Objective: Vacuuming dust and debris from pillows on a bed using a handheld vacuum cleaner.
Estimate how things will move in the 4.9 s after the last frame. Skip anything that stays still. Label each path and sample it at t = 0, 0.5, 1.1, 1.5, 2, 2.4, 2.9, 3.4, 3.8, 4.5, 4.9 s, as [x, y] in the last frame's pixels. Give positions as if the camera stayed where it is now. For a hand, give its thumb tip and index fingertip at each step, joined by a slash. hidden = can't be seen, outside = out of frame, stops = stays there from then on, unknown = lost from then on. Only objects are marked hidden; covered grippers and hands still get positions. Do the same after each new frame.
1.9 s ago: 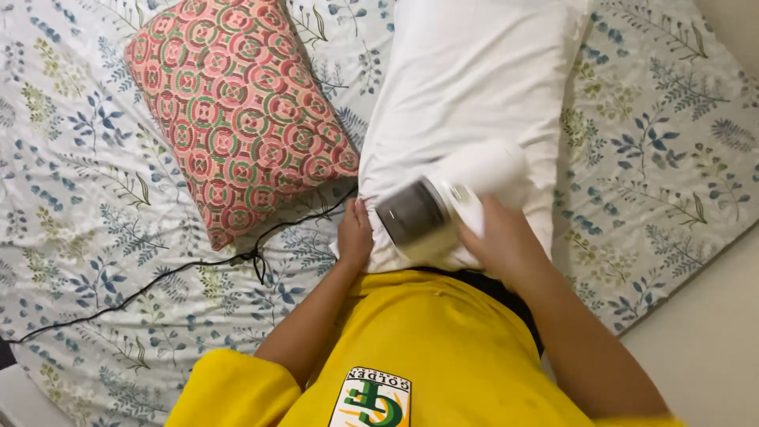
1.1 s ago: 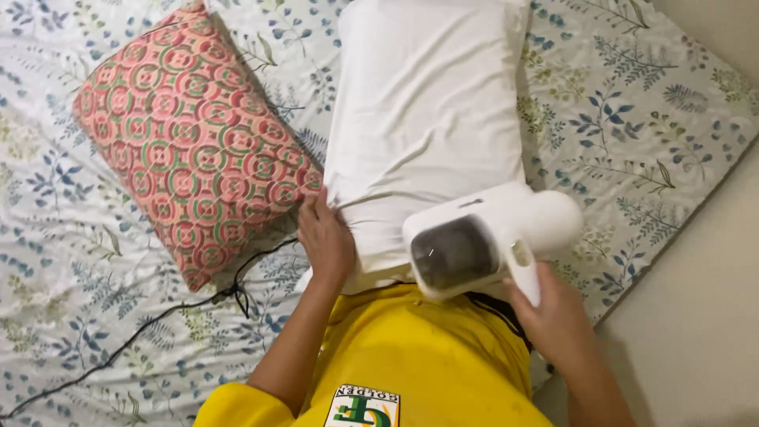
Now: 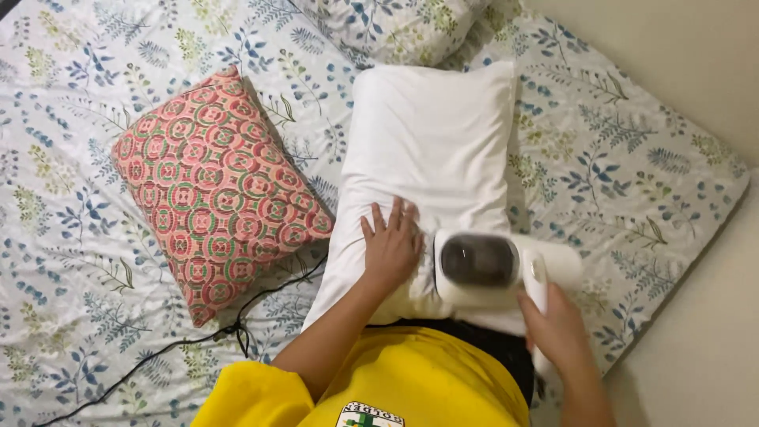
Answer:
white handheld vacuum cleaner: [508, 268] [490, 177] [501, 227] [475, 137] [498, 202] [485, 103] [469, 179] [432, 80] [438, 173] [392, 89] [476, 233]
white pillow: [423, 192] [422, 186] [422, 188] [421, 190] [422, 183] [424, 178] [433, 180] [427, 172] [435, 174] [431, 182] [445, 189]
left hand: [420, 236]/[406, 206] [413, 225]/[409, 200] [419, 224]/[415, 195] [419, 222]/[414, 195] [420, 210]/[404, 177] [424, 209]/[410, 178] [397, 197]/[382, 173] [389, 196]/[377, 174] [366, 193]/[351, 186] [361, 197]/[356, 192] [359, 199]/[360, 189]
right hand: [520, 294]/[532, 303] [497, 190]/[501, 200] [508, 244]/[519, 255] [474, 158]/[490, 160] [504, 227]/[513, 224] [489, 121]/[498, 124] [477, 210]/[490, 196] [425, 98]/[443, 94] [446, 197]/[461, 186] [390, 114]/[406, 100] [483, 273]/[502, 265]

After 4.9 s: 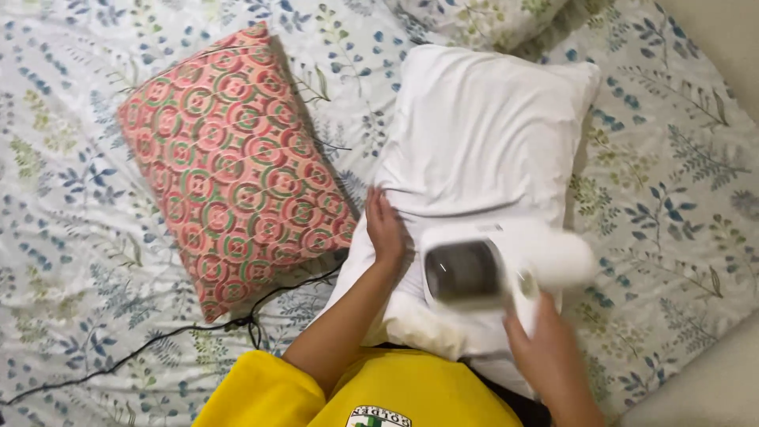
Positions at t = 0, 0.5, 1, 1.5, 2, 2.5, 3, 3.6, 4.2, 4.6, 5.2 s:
white handheld vacuum cleaner: [506, 264] [536, 165] [547, 280] [630, 335] [590, 332] [463, 226] [444, 255] [409, 178] [519, 330] [514, 201] [504, 219]
white pillow: [474, 202] [469, 221] [457, 218] [494, 178] [449, 182] [444, 191] [450, 194] [452, 190] [445, 204] [453, 187] [435, 169]
left hand: [377, 200]/[378, 187] [441, 251]/[438, 222] [451, 346]/[445, 290] [480, 253]/[480, 228] [442, 313]/[456, 318] [378, 265]/[334, 244] [353, 270]/[359, 251] [361, 271]/[354, 250] [372, 279]/[368, 249] [460, 270]/[448, 233] [429, 156]/[420, 121]
right hand: [508, 314]/[529, 305] [531, 180]/[542, 186] [562, 310]/[565, 306] [626, 408]/[622, 406] [603, 403]/[608, 397] [461, 255]/[481, 245] [456, 288]/[469, 263] [407, 194]/[425, 185] [526, 374]/[540, 355] [515, 218]/[519, 222] [511, 252]/[519, 248]

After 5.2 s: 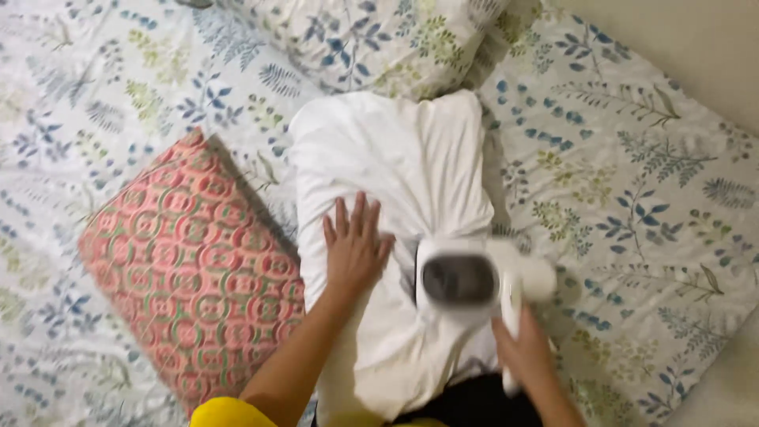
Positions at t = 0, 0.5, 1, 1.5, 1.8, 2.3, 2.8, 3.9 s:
white handheld vacuum cleaner: [484, 279] [460, 91] [458, 269] [351, 102] [397, 231] [352, 168] [390, 312] [500, 360]
white pillow: [395, 249] [397, 236] [401, 239] [407, 229] [427, 223] [431, 221] [425, 224] [379, 329]
left hand: [387, 236]/[370, 200] [392, 240]/[381, 207] [348, 230]/[342, 216] [335, 232]/[322, 219] [317, 239]/[315, 228] [324, 247]/[326, 234] [334, 251]/[324, 238] [363, 402]/[336, 351]
right hand: [495, 319]/[505, 309] [460, 116]/[475, 112] [461, 310]/[477, 294] [346, 130]/[362, 116] [411, 272]/[417, 239] [349, 192]/[366, 178] [411, 351]/[413, 313] [537, 412]/[541, 405]

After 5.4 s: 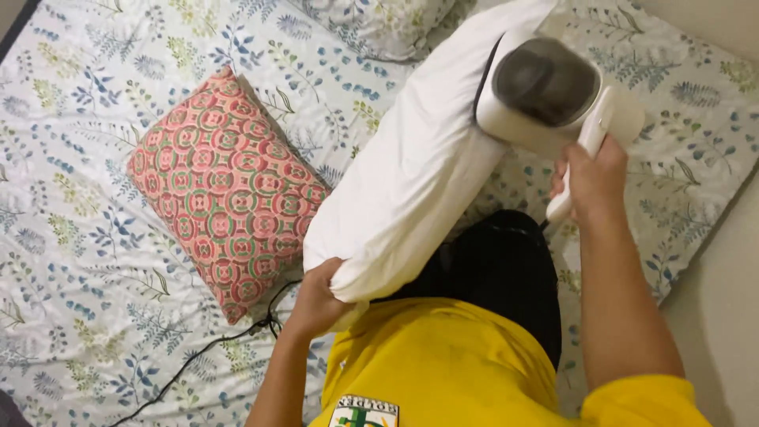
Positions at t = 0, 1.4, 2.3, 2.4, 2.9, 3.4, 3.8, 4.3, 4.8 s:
white handheld vacuum cleaner: [555, 101] [620, 125] [500, 217] [525, 204] [532, 206] [521, 196] [456, 193] [458, 191] [516, 108]
white pillow: [415, 166] [475, 103] [454, 114] [446, 119] [460, 124] [384, 147] [351, 132] [473, 123] [423, 136]
left hand: [357, 297]/[356, 275] [477, 115]/[519, 68] [431, 199]/[435, 160] [440, 218]/[432, 178] [427, 179]/[419, 162] [328, 239]/[311, 206] [381, 187]/[369, 171] [361, 213]/[353, 184] [334, 254]/[333, 223]
right hand: [563, 154]/[568, 155] [615, 181]/[604, 183] [517, 277]/[521, 272] [534, 262]/[539, 260] [517, 270]/[535, 266] [539, 249]/[542, 255] [486, 253]/[491, 260] [468, 269]/[478, 251] [530, 171]/[539, 167]

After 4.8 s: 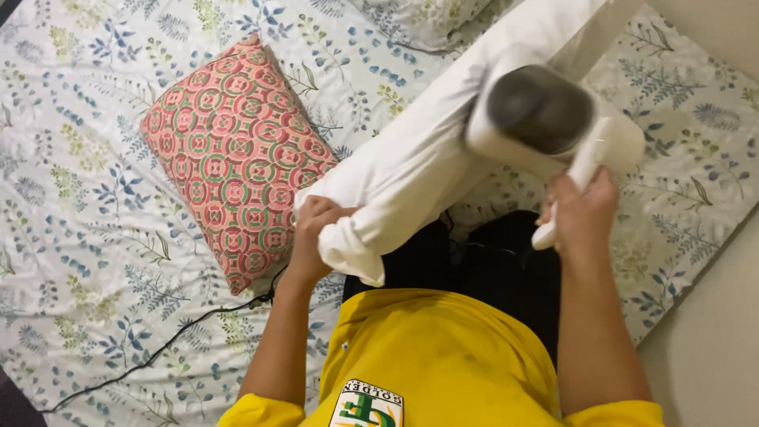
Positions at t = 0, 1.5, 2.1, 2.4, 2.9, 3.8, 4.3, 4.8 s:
white handheld vacuum cleaner: [549, 121] [513, 208] [740, 234] [631, 240] [471, 260] [614, 256] [446, 182] [513, 217]
white pillow: [457, 136] [463, 154] [529, 157] [451, 171] [396, 157] [465, 166] [485, 191] [484, 193]
left hand: [354, 240]/[357, 210] [441, 219]/[424, 158] [464, 164]/[504, 156] [356, 158]/[367, 133] [403, 245]/[400, 221] [558, 274]/[573, 255] [362, 204]/[337, 203] [362, 206]/[343, 207]
right hand: [555, 182]/[564, 180] [527, 264]/[534, 256] [703, 292]/[702, 299] [620, 300]/[622, 300] [494, 328]/[498, 311] [625, 331]/[638, 324] [447, 215]/[453, 189] [522, 257]/[532, 234]

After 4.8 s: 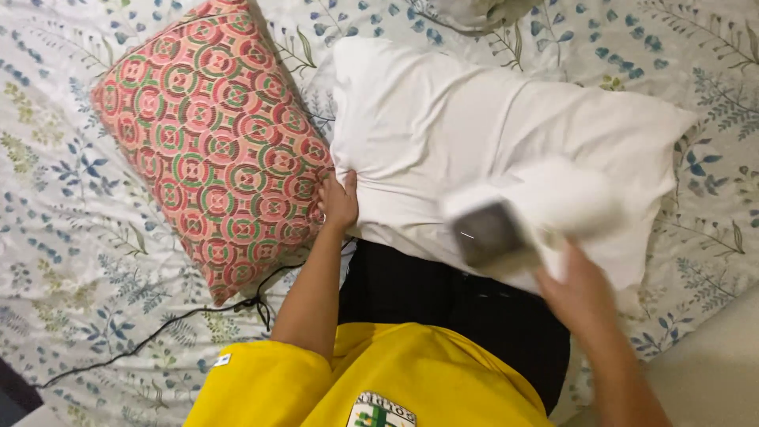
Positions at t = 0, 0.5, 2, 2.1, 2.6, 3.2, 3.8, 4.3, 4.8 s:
white handheld vacuum cleaner: [531, 217] [417, 136] [574, 168] [622, 205] [456, 65] [566, 246] [521, 89] [582, 266] [629, 129]
white pillow: [498, 164] [529, 180] [495, 181] [496, 183] [522, 182] [500, 172] [503, 187] [477, 178] [477, 178]
left hand: [354, 175]/[333, 171] [363, 189]/[349, 178] [374, 156]/[372, 134] [375, 157]/[372, 134] [382, 157]/[377, 135] [374, 153]/[370, 128] [446, 194]/[440, 163] [485, 196]/[484, 162] [489, 198]/[494, 162]
right hand: [535, 269]/[551, 239] [417, 181]/[430, 148] [573, 209]/[612, 182] [608, 251]/[631, 236] [452, 101]/[473, 74] [555, 304]/[574, 293] [517, 118]/[537, 100] [568, 307]/[585, 305] [626, 153]/[630, 156]

